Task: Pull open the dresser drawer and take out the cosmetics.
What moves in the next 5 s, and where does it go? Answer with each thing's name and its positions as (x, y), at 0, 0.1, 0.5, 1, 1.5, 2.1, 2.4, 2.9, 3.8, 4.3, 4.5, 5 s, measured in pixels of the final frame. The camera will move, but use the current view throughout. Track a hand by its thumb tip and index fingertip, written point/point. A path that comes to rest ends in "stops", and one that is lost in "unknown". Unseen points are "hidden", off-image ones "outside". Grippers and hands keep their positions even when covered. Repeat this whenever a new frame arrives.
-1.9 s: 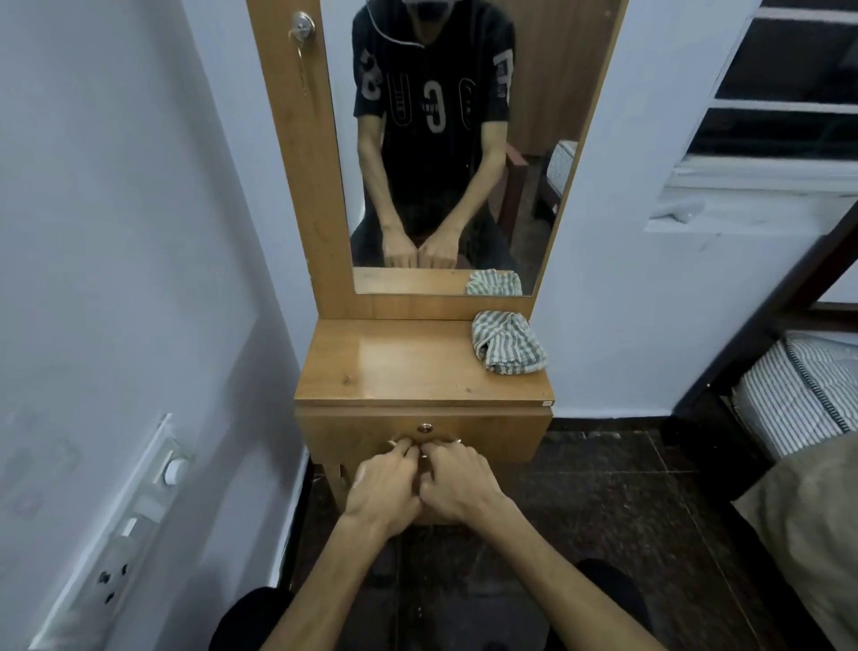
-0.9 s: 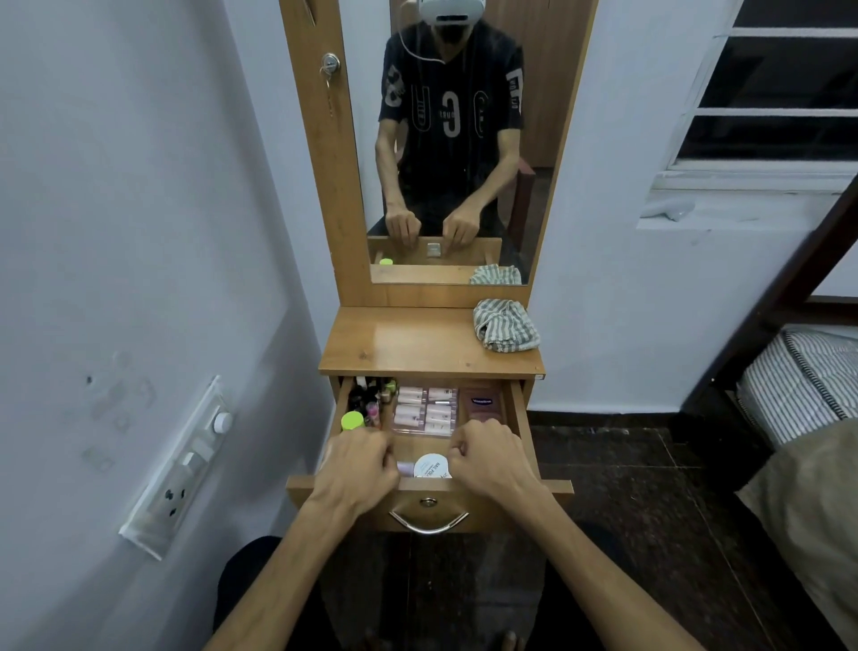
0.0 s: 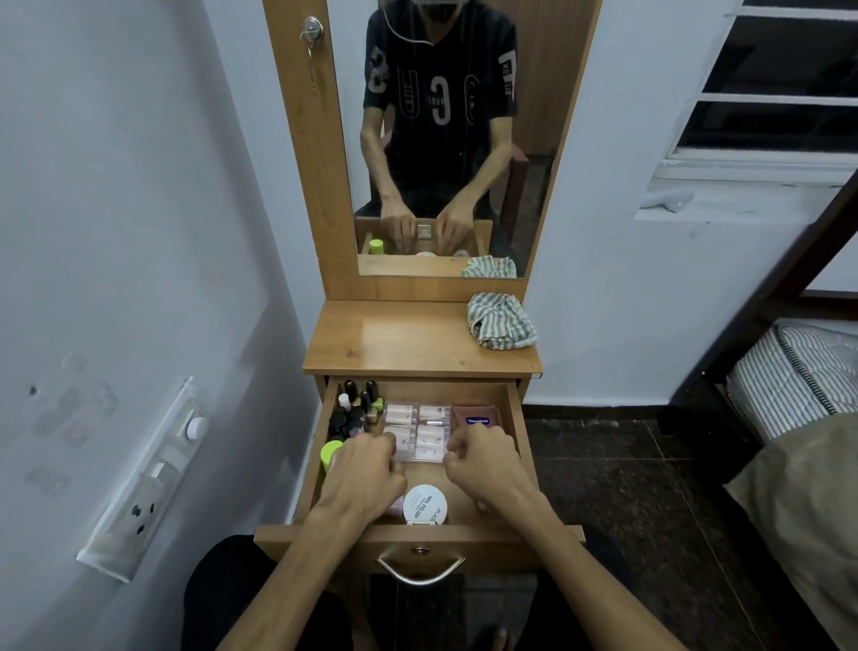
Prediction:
clear case of pink cosmetics: (417, 432) (417, 432) (415, 418) (422, 423) (406, 366) (351, 314) stops
pink Vaseline tube: (477, 424) (477, 424) (477, 424) (477, 424) (477, 424) (477, 424) (477, 424) (477, 424) (485, 430) (450, 418) (432, 382) (434, 252)
left hand: (395, 454)/(393, 456) (402, 451)/(397, 449) (414, 451)/(404, 440) (414, 433)/(405, 412) (381, 394)/(379, 371) (324, 338)/(323, 324) (322, 335)/(323, 320) (327, 342)/(323, 328) (432, 450)/(443, 445) (405, 425)/(414, 426) (409, 387)/(420, 378) (425, 312)/(424, 280)
right hand: (451, 458)/(446, 456) (445, 450)/(442, 443) (434, 444)/(438, 439) (457, 425)/(461, 424) (448, 371)/(448, 368) (375, 324)/(383, 312) (361, 327)/(373, 317) (375, 330)/(385, 316) (472, 475)/(488, 441) (445, 453)/(465, 417) (434, 421)/(445, 387) (421, 303)/(439, 287)

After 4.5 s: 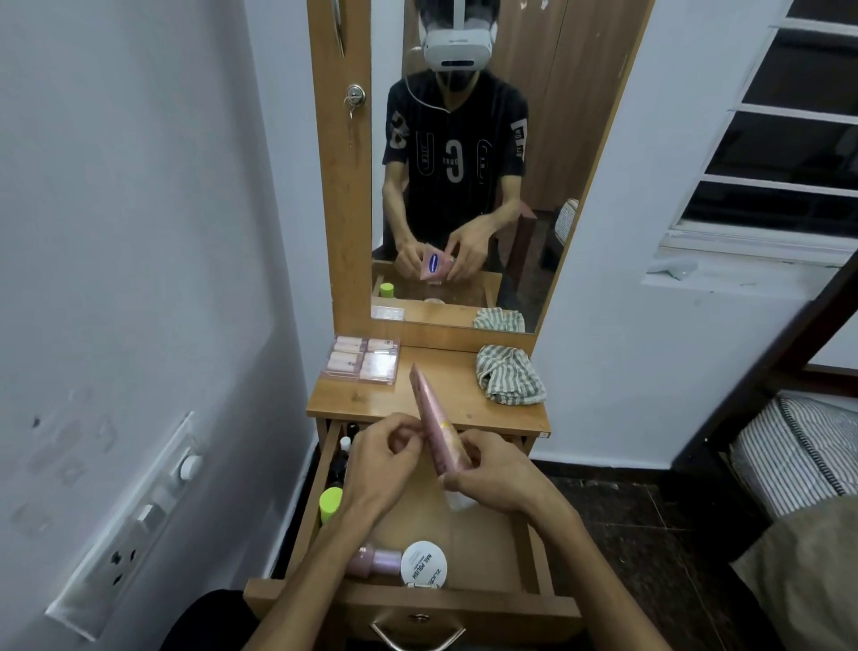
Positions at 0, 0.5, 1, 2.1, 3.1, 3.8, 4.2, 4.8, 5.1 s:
pink Vaseline tube: (440, 436) (449, 305) (420, 307) (416, 313) stops
small pink bottle with white cap: (367, 561) (367, 561) (367, 561) (367, 561) (441, 419) (457, 331) (443, 331) stops
left hand: (415, 440)/(427, 431) (436, 362)/(437, 330) (410, 326)/(407, 312) (371, 423)/(384, 418) (434, 458)/(433, 437) (436, 502)/(445, 499) unknown
right hand: (440, 479)/(451, 442) (431, 352)/(450, 338) (401, 336)/(427, 329) (388, 528)/(390, 518) (449, 396)/(440, 380) (454, 338)/(458, 330) (437, 350)/(450, 335) (448, 351)/(457, 338) (449, 376)/(443, 371)

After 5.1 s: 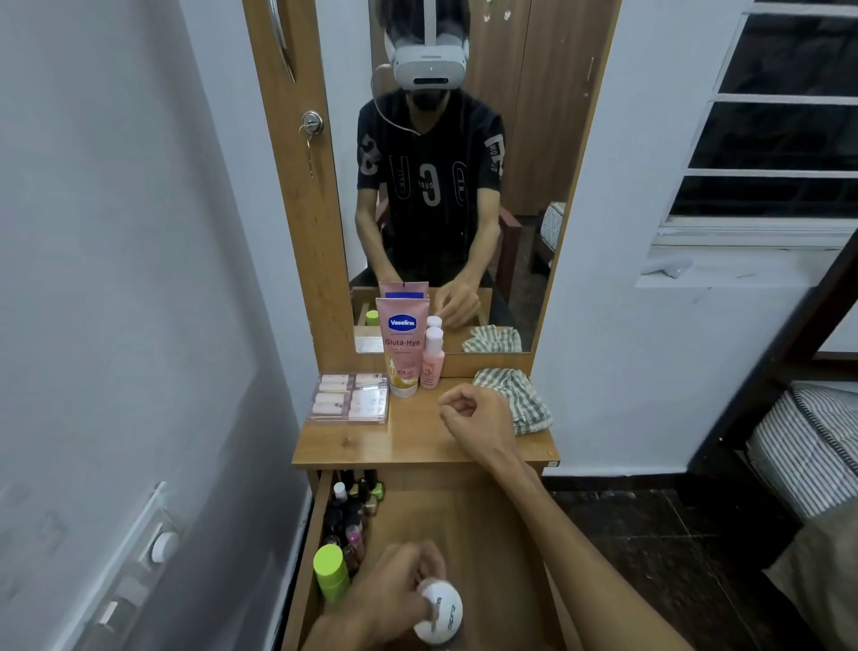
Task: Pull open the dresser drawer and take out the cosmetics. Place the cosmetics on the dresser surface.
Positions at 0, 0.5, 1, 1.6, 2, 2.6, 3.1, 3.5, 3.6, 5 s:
round white jar: (437, 611) (433, 439) (443, 403) (448, 393) stops
lime green bottle: (331, 573) (331, 573) (331, 573) (331, 573) (331, 576) (395, 521) (468, 399) stops
left hand: (429, 610)/(441, 582) (430, 440)/(420, 424) (414, 427)/(415, 407) (344, 455)/(359, 447) (316, 515)/(328, 508) (321, 529)/(333, 522) (342, 527)/(346, 515) (338, 539)/(342, 511) (338, 538)/(341, 508) (335, 558)/(340, 537)
right hand: (445, 410)/(438, 405) (436, 447)/(436, 414) (435, 414)/(454, 391) (427, 430)/(424, 427) (334, 579)/(350, 552) (387, 514)/(400, 496) (461, 385)/(470, 374) (455, 386)/(476, 365) (457, 379)/(480, 359) (351, 555)/(338, 537)

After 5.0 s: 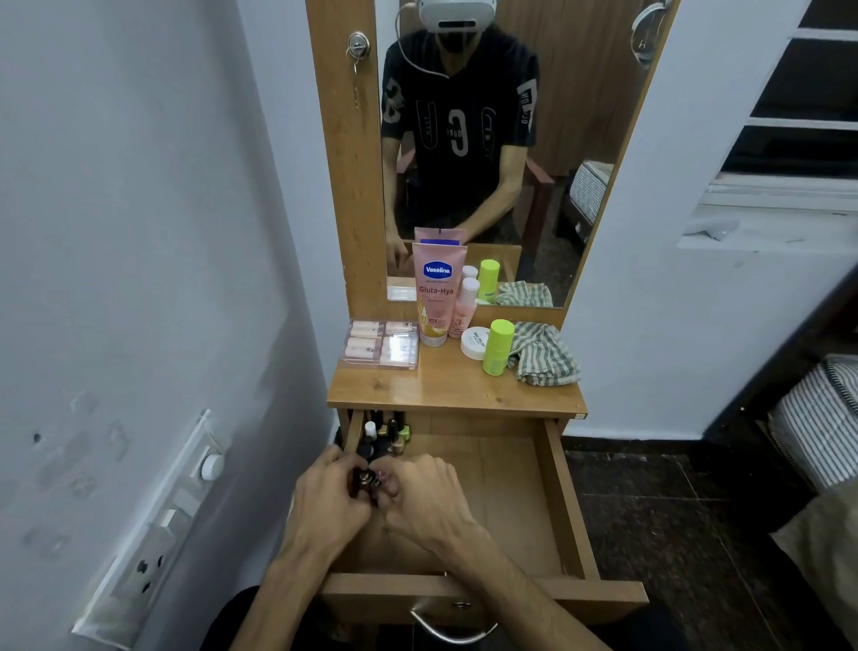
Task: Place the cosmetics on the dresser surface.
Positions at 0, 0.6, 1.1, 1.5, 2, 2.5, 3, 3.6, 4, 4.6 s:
rose gold lipstick: (365, 481) (365, 490) (364, 494) (364, 499) (364, 508) (367, 460) (353, 366) (354, 360) stops
slim rose gold and black lipstick: hidden (380, 493) (379, 493) (382, 500) (399, 507) (411, 515) (390, 369) (368, 362) stops
left hand: (369, 488)/(374, 470) (378, 492)/(369, 474) (378, 497)/(369, 480) (372, 501)/(374, 482) (366, 509)/(374, 500) (375, 469)/(367, 457) (355, 372)/(357, 353) (356, 365)/(361, 345) (353, 367)/(354, 338) (370, 462)/(373, 438)
right hand: (384, 486)/(372, 469) (385, 491)/(374, 480) (385, 497)/(378, 484) (377, 501)/(378, 493) (396, 504)/(414, 515) (416, 518)/(402, 512) (387, 359)/(390, 346) (368, 361)/(364, 344) (380, 364)/(375, 332) (387, 464)/(393, 449)

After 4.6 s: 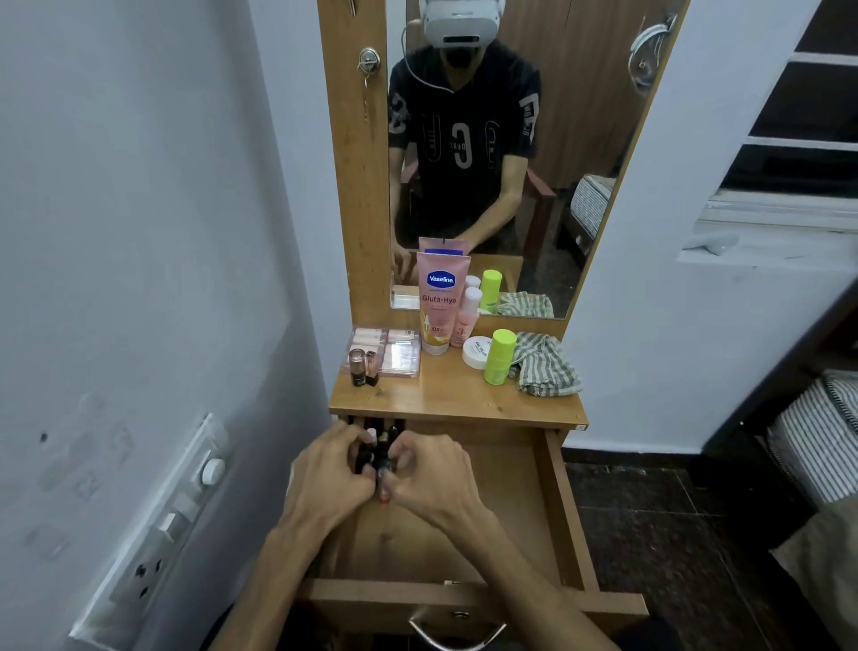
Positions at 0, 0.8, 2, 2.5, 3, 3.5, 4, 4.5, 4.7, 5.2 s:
black lipstick tube: (363, 459) (363, 442) (348, 370) stops
pink lip balm tube: (385, 485) (398, 450) (369, 379) stops
dark nail polish with black cap: hidden hidden hidden hidden (363, 451) (364, 455) (364, 467) (367, 458) (380, 438) (386, 360)
silver nail polish with black cap: hidden hidden hidden hidden (379, 462) (381, 467) (390, 479) (396, 463) (408, 439) (417, 362)
left hand: (371, 469)/(374, 445) (368, 454)/(358, 438) (356, 381)/(333, 362) (362, 467)/(366, 450) (367, 458)/(375, 438) (372, 455)/(375, 443) (374, 472)/(367, 469) (382, 463)/(376, 458) (387, 440)/(380, 435) (389, 349)/(389, 342)
right hand: (388, 471)/(394, 456) (397, 443)/(404, 438) (370, 373)/(377, 356) (389, 457)/(382, 442) (380, 466)/(376, 449) (379, 468)/(378, 449) (385, 482)/(390, 479) (391, 469)/(395, 462) (401, 442)/(404, 435) (418, 357)/(415, 343)

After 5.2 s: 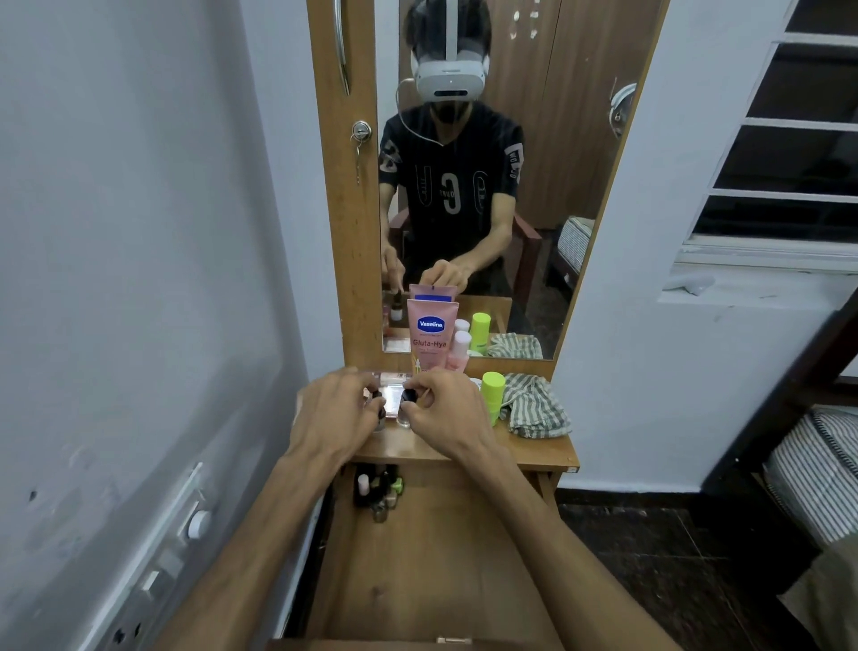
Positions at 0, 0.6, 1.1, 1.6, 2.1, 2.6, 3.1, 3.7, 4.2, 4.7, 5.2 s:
dark nail polish with white cap: (363, 490) (363, 490) (363, 490) (363, 487) (363, 485) (365, 503) (392, 429) stops
glitter nail polish with black cap: (379, 506) (379, 506) (379, 506) (378, 502) (376, 499) (388, 514) (422, 429) (409, 422) stops
left hand: (380, 395)/(380, 388) (385, 388)/(385, 379) (382, 403)/(383, 385) (366, 504)/(368, 498) (364, 485)/(365, 476) (374, 501)/(368, 496) (397, 424)/(393, 414) (393, 406)/(389, 398) (372, 494)/(373, 489) (390, 479)/(391, 463) (384, 495)/(377, 492)
right hand: (409, 402)/(406, 388) (401, 408)/(396, 392) (409, 412)/(406, 393) (387, 495)/(387, 481) (377, 499)/(371, 485) (391, 514)/(389, 498) (422, 427)/(422, 415) (407, 425)/(412, 397) (414, 499)/(408, 491) (410, 492)/(403, 469) (387, 465)/(397, 483)

